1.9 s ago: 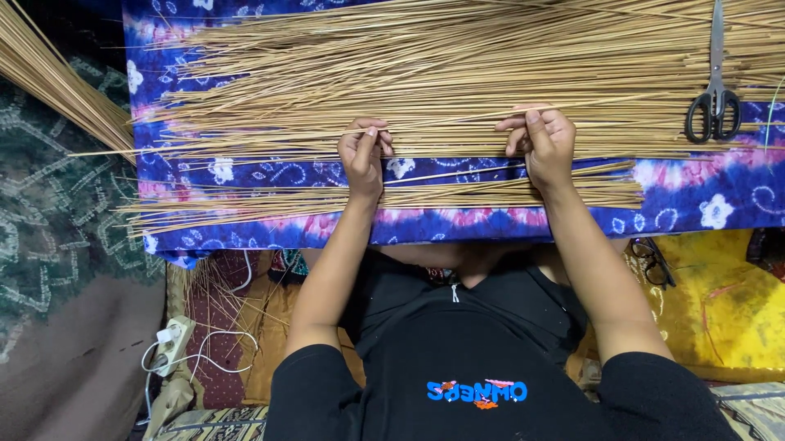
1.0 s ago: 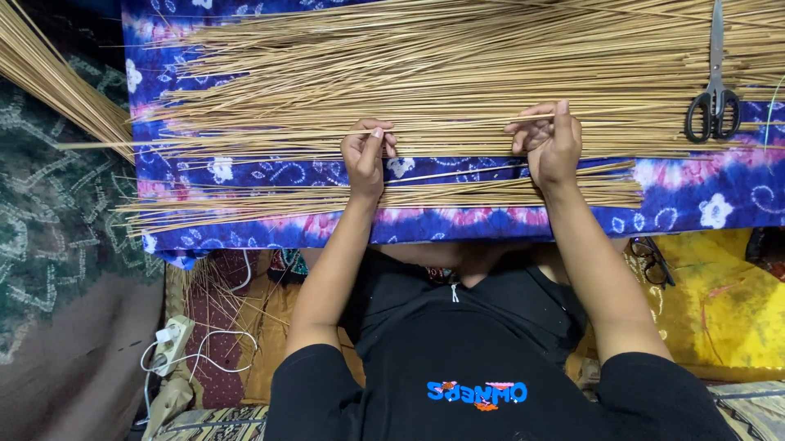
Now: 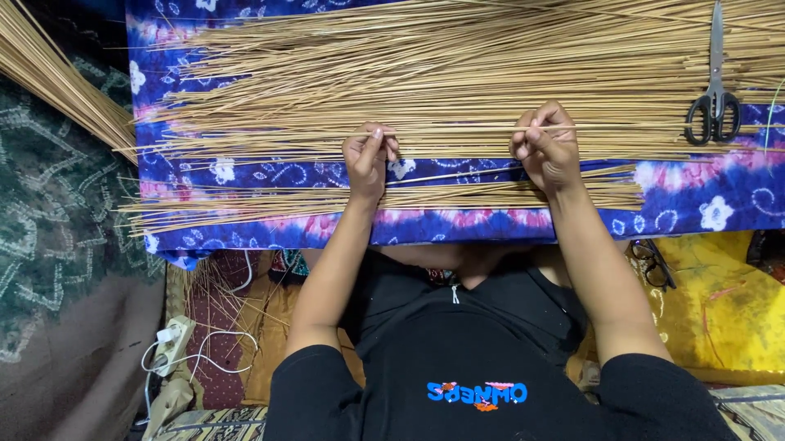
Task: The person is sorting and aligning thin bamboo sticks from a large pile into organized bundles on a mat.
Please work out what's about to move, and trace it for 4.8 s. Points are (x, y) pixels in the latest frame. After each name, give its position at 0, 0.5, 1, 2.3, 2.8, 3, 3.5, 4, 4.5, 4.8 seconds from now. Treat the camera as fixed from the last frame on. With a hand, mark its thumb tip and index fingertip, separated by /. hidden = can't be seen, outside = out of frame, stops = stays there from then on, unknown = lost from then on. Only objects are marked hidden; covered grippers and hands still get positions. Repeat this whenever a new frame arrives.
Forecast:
thin bamboo stick: (415, 131) (418, 136) (411, 132) (424, 128) (425, 129) stops
left hand: (378, 129)/(393, 130) (386, 132)/(401, 133) (386, 132)/(401, 129) (390, 130)/(400, 125) stops
right hand: (529, 128)/(537, 124) (541, 135)/(555, 136) (537, 115)/(535, 114) (532, 115)/(519, 112) (545, 108)/(530, 106) (533, 112)/(522, 110) (537, 110)/(525, 109) (543, 113)/(530, 109) (531, 118)/(524, 111) (538, 115)/(530, 110)

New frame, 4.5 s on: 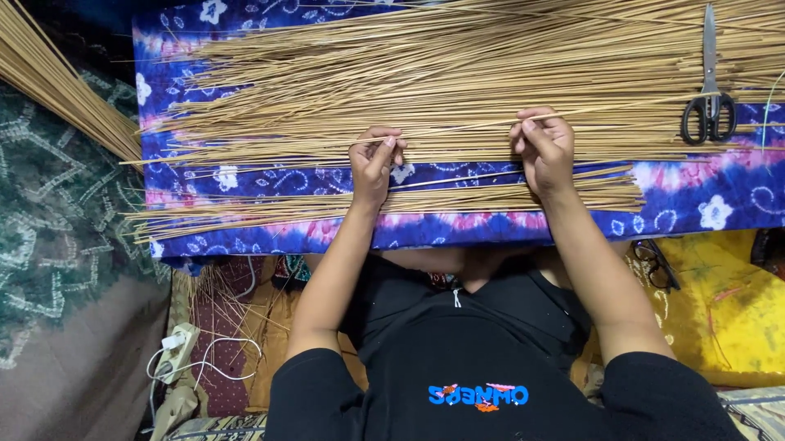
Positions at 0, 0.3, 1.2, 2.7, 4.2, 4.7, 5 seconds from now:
left hand: (393, 137)/(400, 131) (393, 136)/(402, 133) (392, 133)/(403, 134) (393, 135)/(397, 145) (388, 133)/(397, 135) (376, 126)/(385, 126) (376, 126)/(387, 123)
right hand: (527, 121)/(521, 114) (535, 119)/(527, 113) (530, 120)/(523, 122) (536, 119)/(523, 122) (554, 110)/(541, 111) (569, 107)/(556, 108) (532, 130)/(523, 127)

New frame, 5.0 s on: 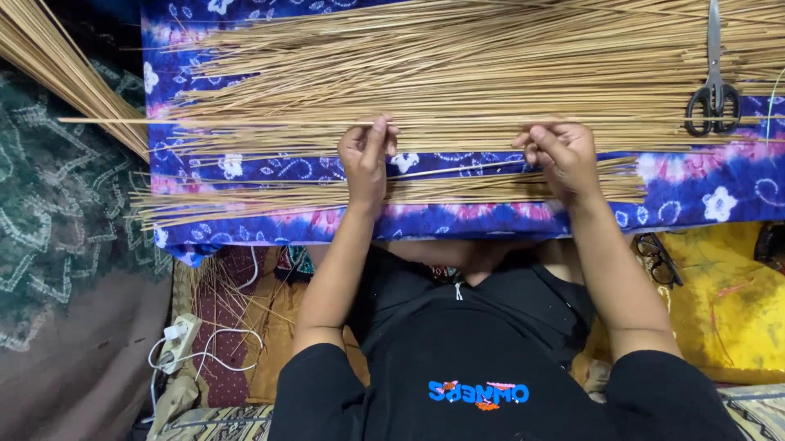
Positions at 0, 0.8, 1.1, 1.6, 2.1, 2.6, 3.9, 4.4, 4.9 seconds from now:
thin bamboo stick: (420, 123) (409, 187) (408, 183) hidden hidden hidden hidden hidden hidden
left hand: (380, 120)/(391, 118) (373, 197)/(377, 216) (424, 203)/(421, 170) (432, 198)/(428, 182) (440, 108)/(450, 94) (452, 100)/(453, 97) (447, 118)/(452, 115) (420, 86)/(427, 82) (421, 91)/(433, 88)
right hand: (536, 125)/(527, 123) (552, 174)/(545, 163) (537, 173)/(535, 171) (529, 181)/(535, 170) (494, 101)/(495, 87) (489, 93)/(490, 89) (517, 82)/(513, 80) (500, 91)/(487, 80) (513, 82)/(493, 67)

